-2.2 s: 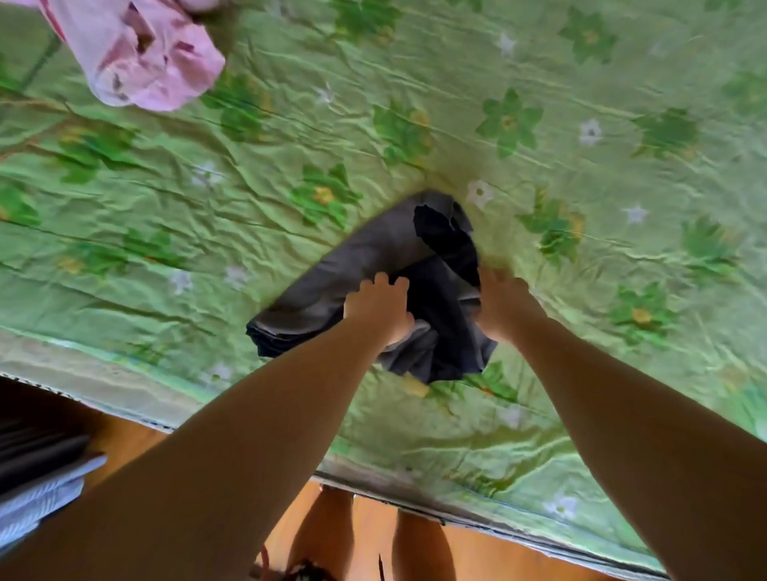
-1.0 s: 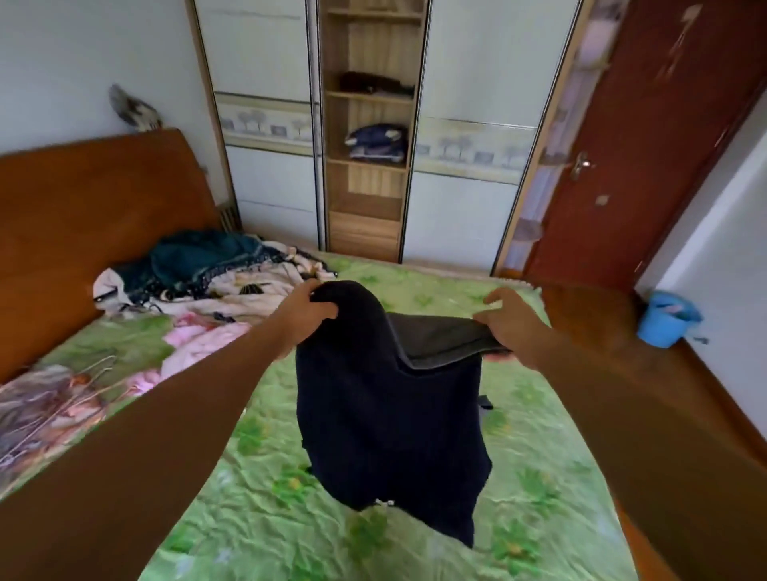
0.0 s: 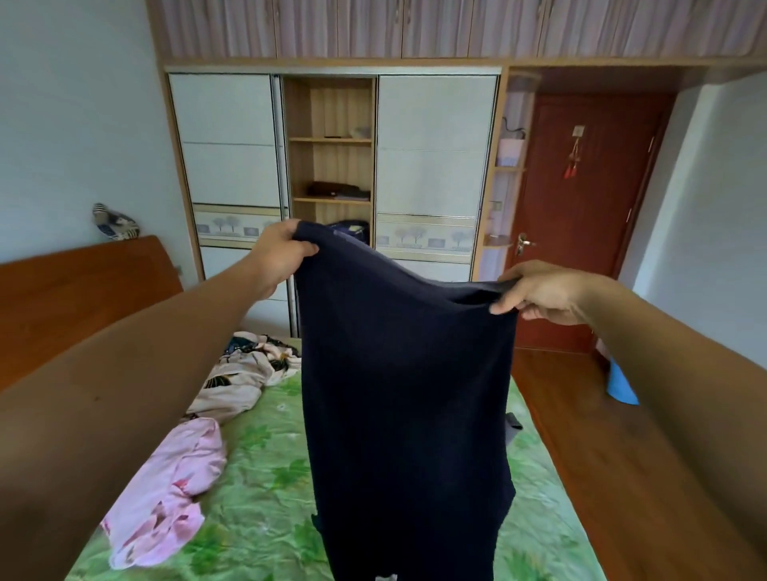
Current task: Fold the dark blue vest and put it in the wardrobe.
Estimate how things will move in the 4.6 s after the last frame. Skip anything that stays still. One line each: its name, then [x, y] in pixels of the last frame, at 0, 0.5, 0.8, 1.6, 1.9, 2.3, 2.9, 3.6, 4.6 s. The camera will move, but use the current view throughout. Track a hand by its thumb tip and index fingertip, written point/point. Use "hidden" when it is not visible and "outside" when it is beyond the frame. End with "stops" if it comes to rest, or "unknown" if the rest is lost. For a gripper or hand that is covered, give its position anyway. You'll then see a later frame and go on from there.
dark blue and grey vest: [405, 413] [412, 404] [416, 390] [411, 489] [414, 441] [414, 367] outside outside outside
left hand: [312, 248]/[323, 233] [319, 252]/[328, 247] [314, 265]/[323, 264] [313, 316]/[321, 318] [321, 319]/[327, 317] [325, 324]/[333, 320] outside outside [346, 567]/[344, 548]
right hand: [488, 317]/[490, 301] [524, 281]/[524, 291] [533, 289]/[528, 296] [512, 346]/[503, 348] [497, 330]/[493, 333] [505, 328]/[496, 318] outside outside outside

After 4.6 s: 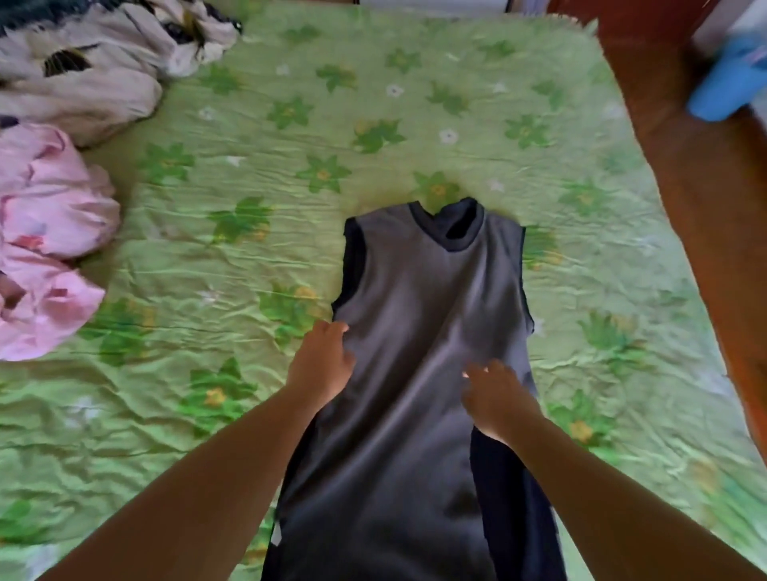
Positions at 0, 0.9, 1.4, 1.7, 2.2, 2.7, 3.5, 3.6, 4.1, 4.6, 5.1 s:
dark blue and grey vest: [419, 401] [427, 334] [412, 334] [411, 333] [406, 355] [409, 379] [414, 401] [417, 401] [419, 392] [420, 392] [427, 316]
left hand: [347, 352]/[342, 325] [353, 216]/[351, 197] [330, 215]/[326, 217] [337, 204]/[335, 185] [387, 254]/[378, 228] [377, 355]/[368, 320] [310, 359]/[297, 338] [300, 382]/[300, 365] [295, 470]/[288, 413] [268, 563]/[276, 476] [310, 309]/[293, 289]
right hand: [470, 388]/[467, 371] [505, 222]/[504, 221] [497, 229]/[501, 221] [486, 219]/[495, 202] [424, 257]/[437, 230] [457, 342]/[464, 310] [515, 371]/[517, 375] [526, 385]/[527, 388] [515, 475]/[523, 465] [561, 557]/[551, 541] [540, 311]/[536, 318]

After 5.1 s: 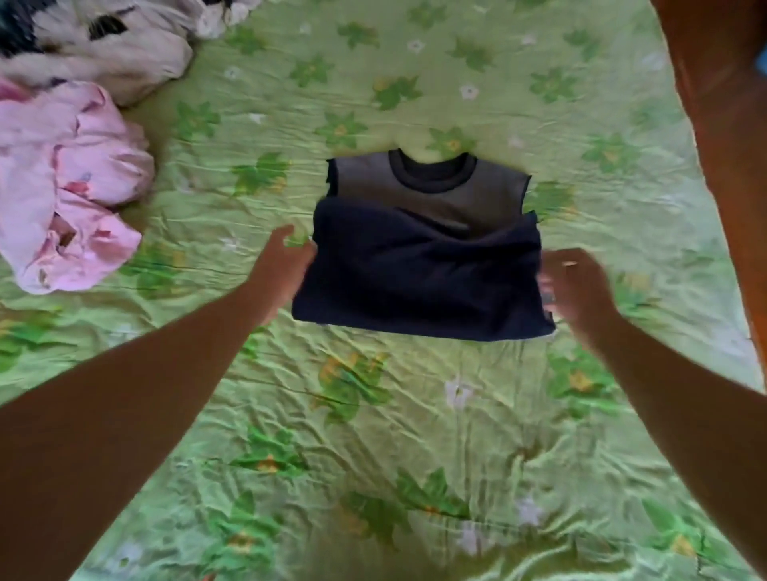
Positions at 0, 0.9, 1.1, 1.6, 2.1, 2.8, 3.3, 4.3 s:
dark blue and grey vest: [425, 258] [421, 358] [418, 364] [425, 362] [426, 341] [427, 334] [427, 323] [409, 355]
left hand: [314, 247]/[301, 230] [323, 446]/[333, 435] [363, 342]/[363, 323] [343, 323]/[346, 301] [337, 250]/[338, 245] [389, 286]/[385, 251] [378, 355]/[374, 317] [318, 363]/[306, 356]
right hand: [539, 255]/[535, 264] [450, 465]/[467, 452] [446, 352]/[452, 326] [457, 334]/[466, 322] [467, 253]/[473, 245] [446, 300]/[453, 266] [418, 373]/[423, 334] [328, 303]/[308, 292]

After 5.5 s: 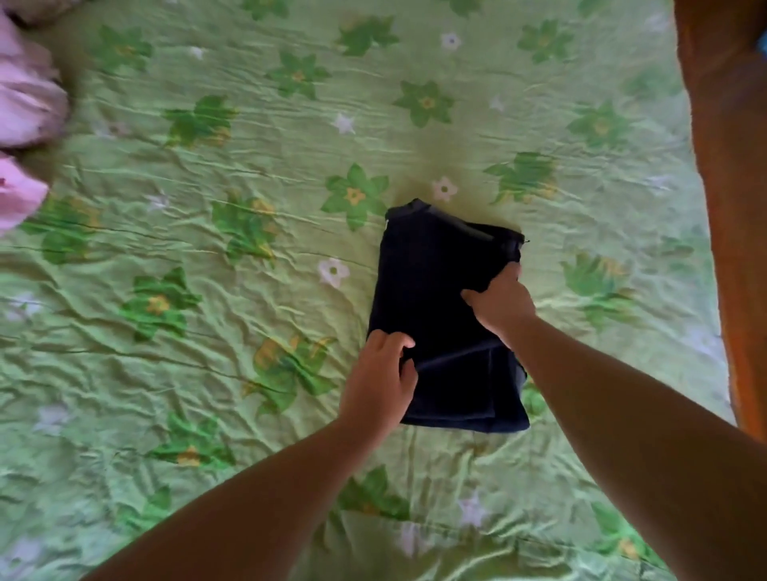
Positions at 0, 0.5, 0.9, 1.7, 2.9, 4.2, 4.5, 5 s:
dark blue and grey vest: [446, 317] [443, 315] [447, 315] [451, 319] [385, 320] [384, 367] [453, 365] hidden
left hand: [407, 361]/[410, 343] [455, 424]/[455, 393] [475, 420]/[482, 412] [463, 393]/[471, 372] [244, 198]/[228, 172] [305, 324]/[296, 298] [342, 259]/[312, 163] unknown
right hand: [464, 288]/[505, 274] [485, 293]/[492, 297] [506, 287]/[510, 292] [505, 256]/[526, 222] [493, 321]/[496, 299] [462, 363]/[481, 337] [617, 339]/[688, 246] unknown

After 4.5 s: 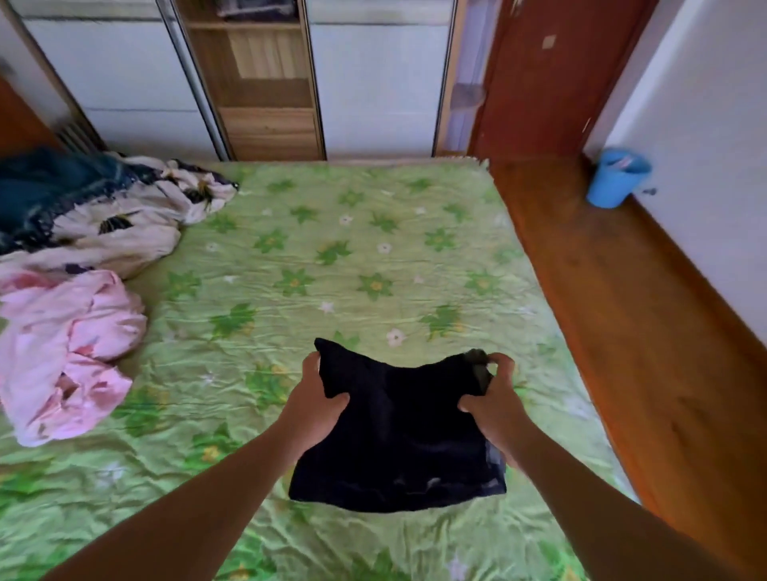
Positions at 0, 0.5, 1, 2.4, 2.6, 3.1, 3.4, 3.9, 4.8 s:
dark blue and grey vest: [401, 431] [644, 441] hidden hidden outside outside outside outside outside
left hand: [345, 391]/[327, 351] [537, 279]/[557, 258] unknown
right hand: [465, 405]/[479, 361] outside unknown

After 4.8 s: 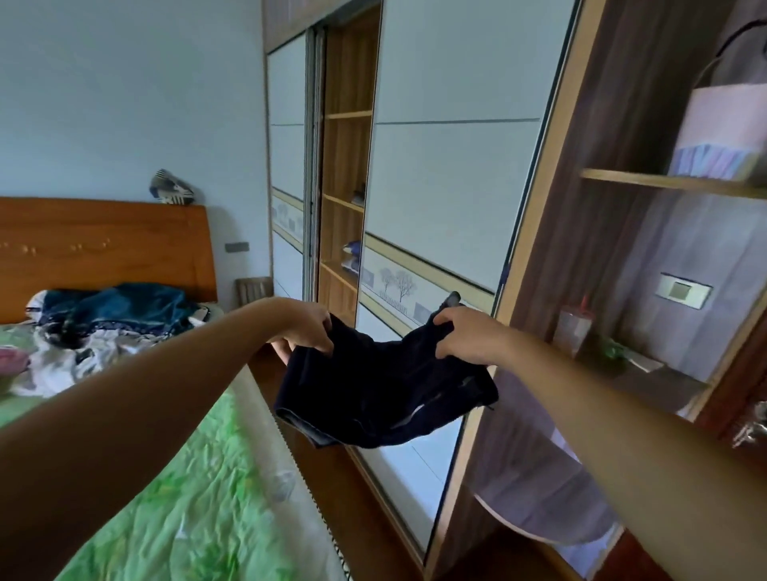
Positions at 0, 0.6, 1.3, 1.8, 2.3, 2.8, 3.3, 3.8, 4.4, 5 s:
dark blue and grey vest: [383, 389] [369, 297] [303, 244] [301, 214] [310, 187] [352, 177] [379, 176] [402, 185] [405, 190] [389, 180]
left hand: [328, 353]/[329, 336] [335, 274]/[329, 269] [278, 223]/[273, 220] [282, 191]/[281, 189] [301, 163]/[303, 163] [340, 158]/[345, 155] [365, 161]/[371, 159] [384, 175]/[386, 177] [396, 183]/[400, 183] [377, 181]/[381, 179]
right hand: [436, 351]/[432, 317] [396, 267]/[388, 252] [324, 218]/[321, 217] [322, 191]/[322, 190] [331, 167]/[332, 165] [369, 164]/[374, 163] [396, 169]/[397, 163] [414, 189]/[418, 189] [406, 190]/[414, 187] [393, 183]/[403, 186]

